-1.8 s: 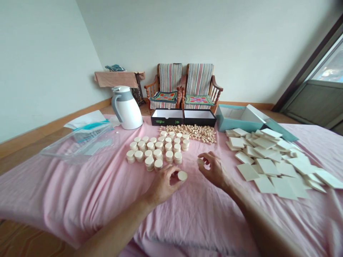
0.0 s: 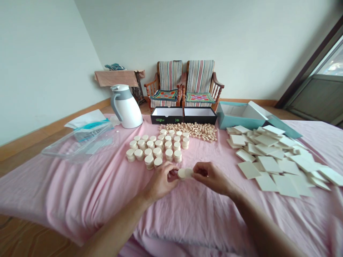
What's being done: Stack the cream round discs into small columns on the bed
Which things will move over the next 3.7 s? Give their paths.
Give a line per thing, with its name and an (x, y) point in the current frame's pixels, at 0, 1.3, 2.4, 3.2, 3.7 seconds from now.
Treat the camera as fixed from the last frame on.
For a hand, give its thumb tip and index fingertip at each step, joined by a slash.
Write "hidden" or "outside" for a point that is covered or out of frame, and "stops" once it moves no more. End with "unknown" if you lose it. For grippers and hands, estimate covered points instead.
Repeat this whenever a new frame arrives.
short stack of cream round discs: (182, 173) (166, 166) stops
cream round disc: (189, 173) (166, 163) stops
left hand: (179, 178)/(181, 172) (174, 199)/(184, 196) (173, 201)/(184, 196) (204, 184)/(211, 188) (209, 177)/(211, 183)
right hand: (192, 175)/(195, 179) (189, 182)/(188, 174) (202, 174)/(198, 169) (212, 175)/(205, 170) (221, 170)/(213, 165)

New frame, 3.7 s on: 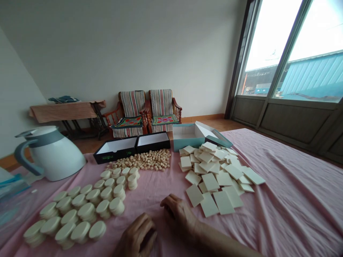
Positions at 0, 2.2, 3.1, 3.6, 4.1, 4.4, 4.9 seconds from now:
bunch of cream square tiles: (206, 171) (199, 168) (172, 196) (176, 203) (175, 199) stops
left hand: (153, 230)/(155, 238) (192, 154)/(187, 154) (166, 201)/(165, 192) (157, 218)/(163, 189) (177, 236)/(183, 206) (171, 221)/(171, 191) unknown
right hand: (169, 211)/(160, 208) (199, 149)/(202, 151) (167, 177)/(171, 174) (183, 161)/(187, 154) (175, 162)/(178, 156) (179, 165)/(176, 162) (170, 173)/(166, 169)

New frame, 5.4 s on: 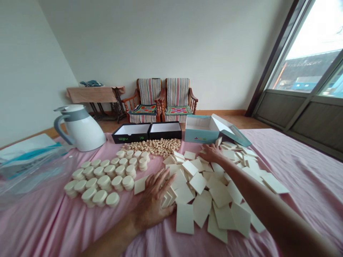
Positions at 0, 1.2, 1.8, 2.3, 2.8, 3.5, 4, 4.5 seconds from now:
left hand: (173, 204)/(176, 176) (168, 188)/(167, 169) (169, 191)/(166, 169) (169, 191)/(167, 170) (172, 195)/(168, 172) (245, 244)/(247, 209) (220, 195)/(221, 190) (181, 172)/(189, 164)
right hand: (199, 154)/(203, 146) (183, 155)/(183, 154) (214, 147)/(221, 142) (222, 142)/(225, 140) (201, 147)/(200, 143) (223, 158)/(222, 148) (226, 162)/(222, 154) (225, 159)/(222, 153)

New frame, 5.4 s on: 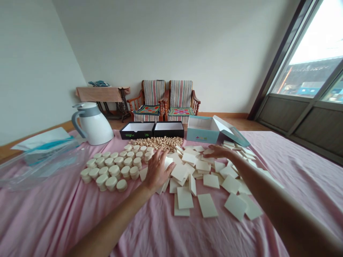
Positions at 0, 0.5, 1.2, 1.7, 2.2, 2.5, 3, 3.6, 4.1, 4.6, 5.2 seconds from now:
bunch of cream square tiles: (179, 175) (180, 174) (184, 176) (189, 172) stops
small cream square tile: (208, 151) (207, 154) (206, 156) (207, 150) (190, 154) hidden hidden hidden hidden hidden hidden
left hand: (172, 163)/(169, 152) (173, 169)/(165, 154) (176, 176)/(172, 160) (181, 183)/(178, 163) (181, 183)/(176, 161) (180, 183)/(178, 162) (210, 199)/(210, 170) (233, 191)/(225, 161) (232, 189)/(223, 166) (227, 179)/(224, 165) (192, 154)/(189, 143)
right hand: (206, 157)/(207, 148) (207, 164)/(203, 151) (206, 163)/(204, 151) (205, 149)/(205, 144) (189, 149)/(189, 147) (222, 156)/(221, 154) (251, 158)/(252, 159) (242, 168)/(243, 162) (240, 171)/(236, 161) (232, 168)/(229, 159) (203, 157)/(204, 146)

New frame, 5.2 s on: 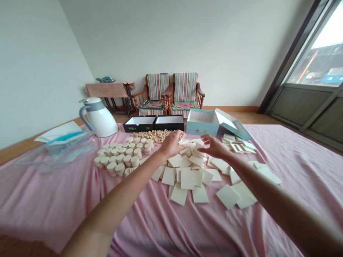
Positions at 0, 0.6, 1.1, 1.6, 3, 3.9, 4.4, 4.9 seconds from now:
small cream square tile: hidden hidden hidden hidden hidden (207, 152) (206, 151) (193, 140)
left hand: (187, 146)/(185, 136) (188, 188)/(195, 182) (172, 181)/(177, 177) (171, 184)/(179, 182) (167, 193)/(175, 192) (166, 188)/(174, 187) (179, 190)/(188, 189) (196, 171)/(200, 166)
right hand: (199, 149)/(201, 139) (215, 147)/(213, 143) (216, 150)/(212, 146) (211, 151)/(208, 148) (209, 152)/(206, 150) (208, 158)/(205, 147) (208, 156)/(206, 144) (191, 145)/(191, 135)

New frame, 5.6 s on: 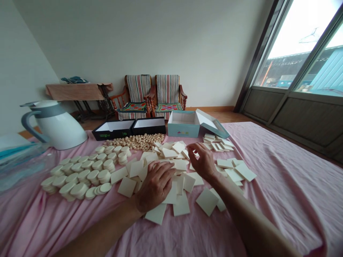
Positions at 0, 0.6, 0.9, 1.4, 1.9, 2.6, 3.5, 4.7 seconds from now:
right hand: (191, 149)/(187, 150) (187, 155)/(185, 157) (189, 155)/(186, 156) (188, 157)/(186, 151) (192, 153)/(192, 155) (196, 153)/(193, 152) (197, 151)/(195, 150) (199, 188)/(189, 177)

